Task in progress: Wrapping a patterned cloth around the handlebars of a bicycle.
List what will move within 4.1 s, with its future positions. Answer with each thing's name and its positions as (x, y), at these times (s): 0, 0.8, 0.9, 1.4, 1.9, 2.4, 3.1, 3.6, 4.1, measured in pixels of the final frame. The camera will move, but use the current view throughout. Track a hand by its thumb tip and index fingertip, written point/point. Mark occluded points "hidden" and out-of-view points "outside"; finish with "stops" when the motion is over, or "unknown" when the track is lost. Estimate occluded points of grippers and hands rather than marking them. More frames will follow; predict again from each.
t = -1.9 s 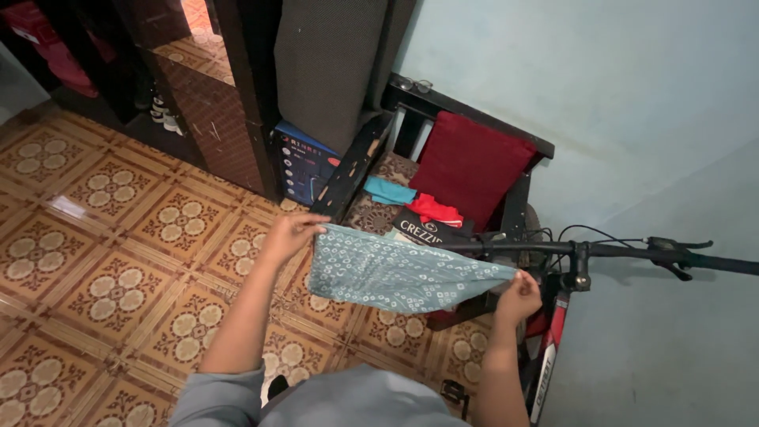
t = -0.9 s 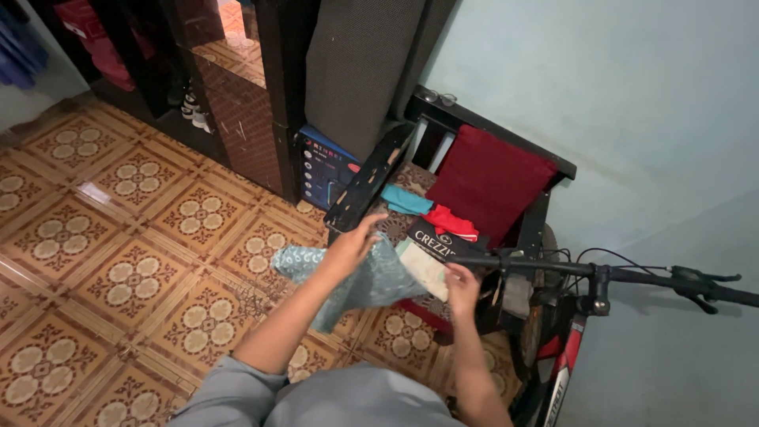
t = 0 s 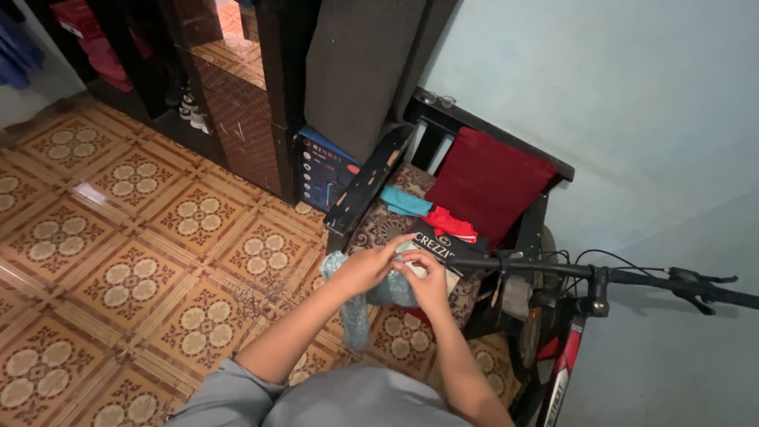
blue-green patterned cloth: (374, 295) (386, 290) (388, 288) (395, 276) (413, 271) (409, 273) (408, 266) (408, 263) (417, 271)
left hand: (399, 265)/(411, 231) (393, 275)/(400, 245) (392, 276)/(395, 252) (369, 266)/(367, 255) (343, 259)/(348, 248) (331, 247)/(337, 236) (342, 231)/(339, 214) (337, 223)/(339, 207) (346, 227)/(342, 225)
right hand: (396, 266)/(401, 262) (423, 246)/(426, 247) (428, 244)/(432, 245) (462, 237)/(464, 239) (489, 235)/(490, 237) (489, 236)/(490, 238) (500, 240)/(501, 243) (507, 246)/(511, 248) (520, 253)/(522, 257)

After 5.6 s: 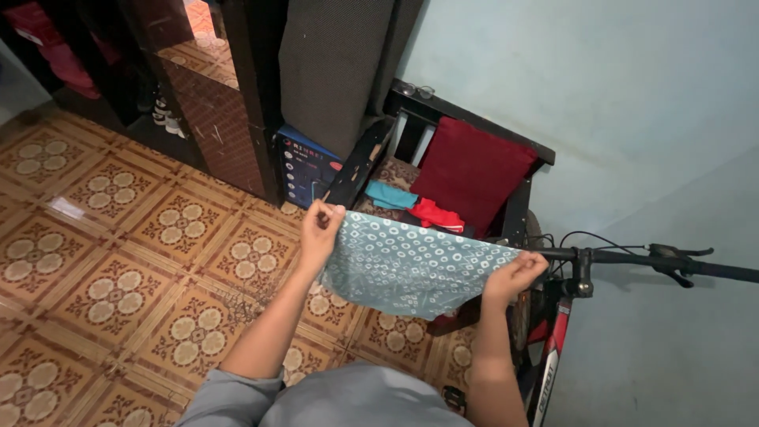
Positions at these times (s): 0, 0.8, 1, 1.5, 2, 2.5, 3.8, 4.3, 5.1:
blue-green patterned cloth: (412, 264) (419, 271) (421, 270) (425, 274) (423, 273) (407, 272) (400, 264) (402, 278) (409, 265)
left hand: (341, 209)/(331, 219) (349, 234)/(335, 226) (346, 234)/(327, 231) (333, 227)/(333, 221) (322, 235)/(320, 230) (310, 249)/(311, 227) (361, 228)/(366, 211) (391, 256)/(385, 234) (334, 229)/(336, 220)
right hand: (529, 252)/(527, 254) (538, 254)/(538, 256) (544, 251)/(544, 253) (543, 241)/(542, 245) (521, 233)/(524, 232) (470, 223)/(477, 224) (459, 235)/(463, 238) (483, 239)/(486, 242) (521, 236)/(522, 237)

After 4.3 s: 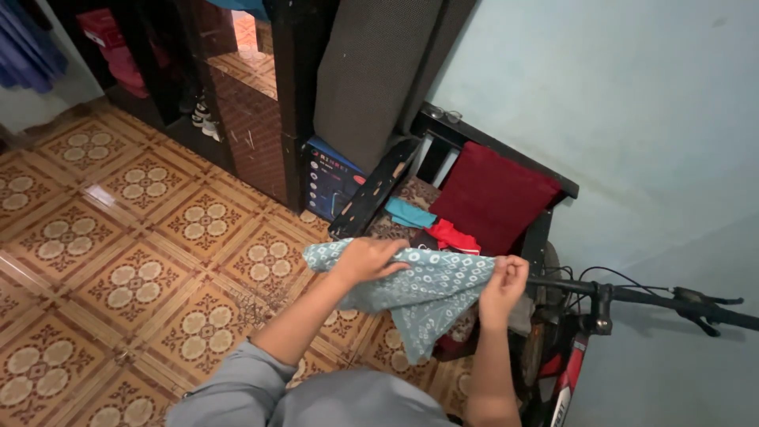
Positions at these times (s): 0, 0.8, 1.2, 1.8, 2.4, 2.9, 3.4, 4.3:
blue-green patterned cloth: (417, 289) (426, 277) (428, 275) (427, 300) (409, 282) (430, 283) (431, 298) (435, 297)
left hand: (408, 266)/(404, 244) (355, 236)/(357, 226) (351, 232)/(353, 224) (352, 256)/(357, 253) (329, 250)/(336, 247) (347, 230)/(350, 231) (350, 234)/(355, 230) (371, 233)/(369, 239)
right hand: (501, 258)/(504, 260) (540, 258)/(541, 259) (542, 264)/(543, 264) (539, 284)/(538, 286) (503, 264)/(505, 266) (543, 279)/(546, 279) (549, 287)/(552, 291) (560, 302)/(560, 307)

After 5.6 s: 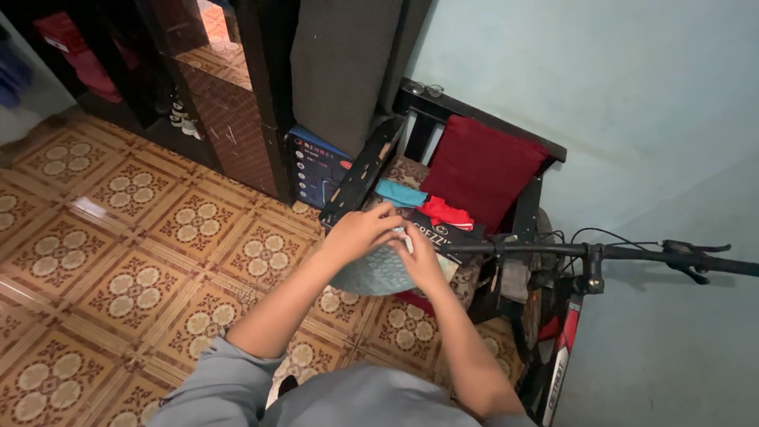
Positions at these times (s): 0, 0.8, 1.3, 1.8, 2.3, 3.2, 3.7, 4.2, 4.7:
blue-green patterned cloth: (377, 273) (374, 280) (375, 272) (370, 265) (361, 270) (364, 272) (366, 279) (352, 269) (354, 277)
left hand: (400, 238)/(397, 227) (402, 232)/(398, 223) (397, 224)/(391, 217) (381, 209)/(373, 203) (358, 205)/(351, 201) (343, 214)/(336, 212) (331, 236)/(325, 230) (290, 235)/(283, 230) (269, 240)/(265, 236)
right hand: (388, 243)/(397, 221) (395, 241)/(398, 234) (394, 247)/(397, 245) (399, 245)/(403, 247) (399, 251)/(406, 249) (411, 268)/(419, 261) (427, 283)/(435, 269) (439, 256)/(445, 248) (438, 262)/(443, 259)

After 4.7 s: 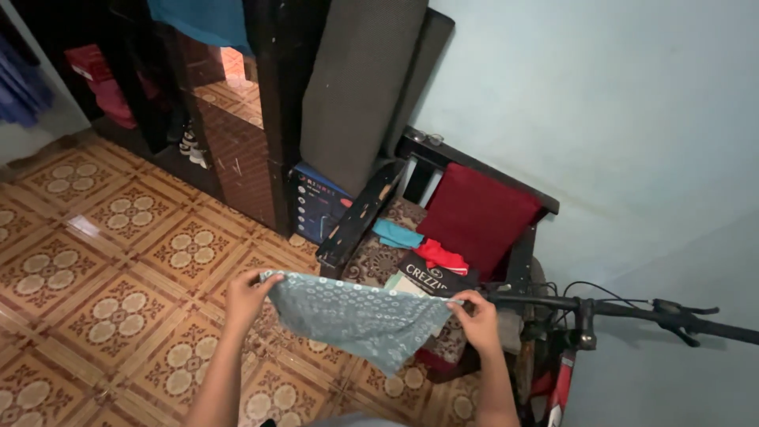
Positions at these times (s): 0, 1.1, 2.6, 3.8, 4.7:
blue-green patterned cloth: (362, 317) (396, 321) (401, 359) (400, 345) (416, 338)
left hand: (281, 276)/(276, 272) (301, 293)/(294, 285) (424, 319)/(423, 314) (406, 327)/(386, 324) (380, 331)/(364, 322)
right hand: (446, 306)/(451, 302) (469, 274)/(469, 273) (425, 297)/(428, 307) (452, 286)/(454, 299) (493, 280)/(489, 296)

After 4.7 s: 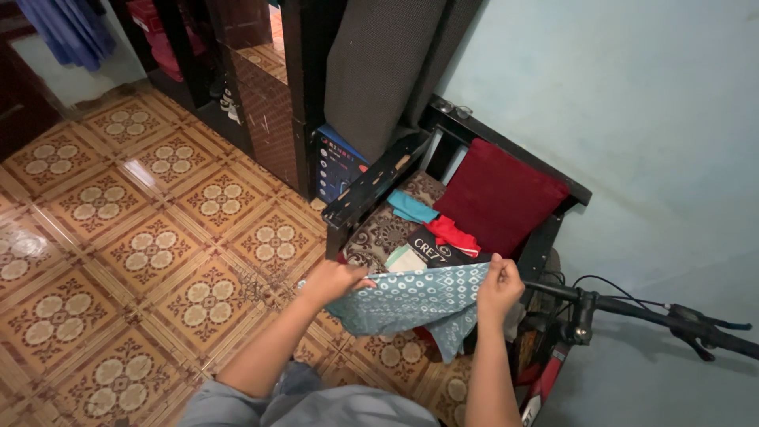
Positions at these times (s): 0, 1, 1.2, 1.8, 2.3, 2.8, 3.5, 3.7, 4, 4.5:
blue-green patterned cloth: (409, 300) (425, 305) (433, 301) (432, 277) (409, 273) (385, 261) (384, 203) (388, 191) (405, 185) (458, 207)
left hand: (374, 288)/(361, 278) (365, 290)/(349, 272) (364, 279)/(346, 267) (359, 227)/(353, 223) (351, 212)/(346, 212) (337, 194)/(327, 196) (342, 156)/(334, 157) (350, 141)/(342, 143) (371, 136)/(364, 134) (427, 185)/(429, 168)
right hand: (498, 253)/(492, 270) (522, 268)/(518, 278) (532, 270)/(525, 281) (565, 269)/(548, 276) (489, 273)/(489, 271) (463, 275)/(465, 271) (466, 224)/(467, 225) (468, 215)/(469, 218) (482, 212)/(482, 214) (543, 255)/(544, 255)

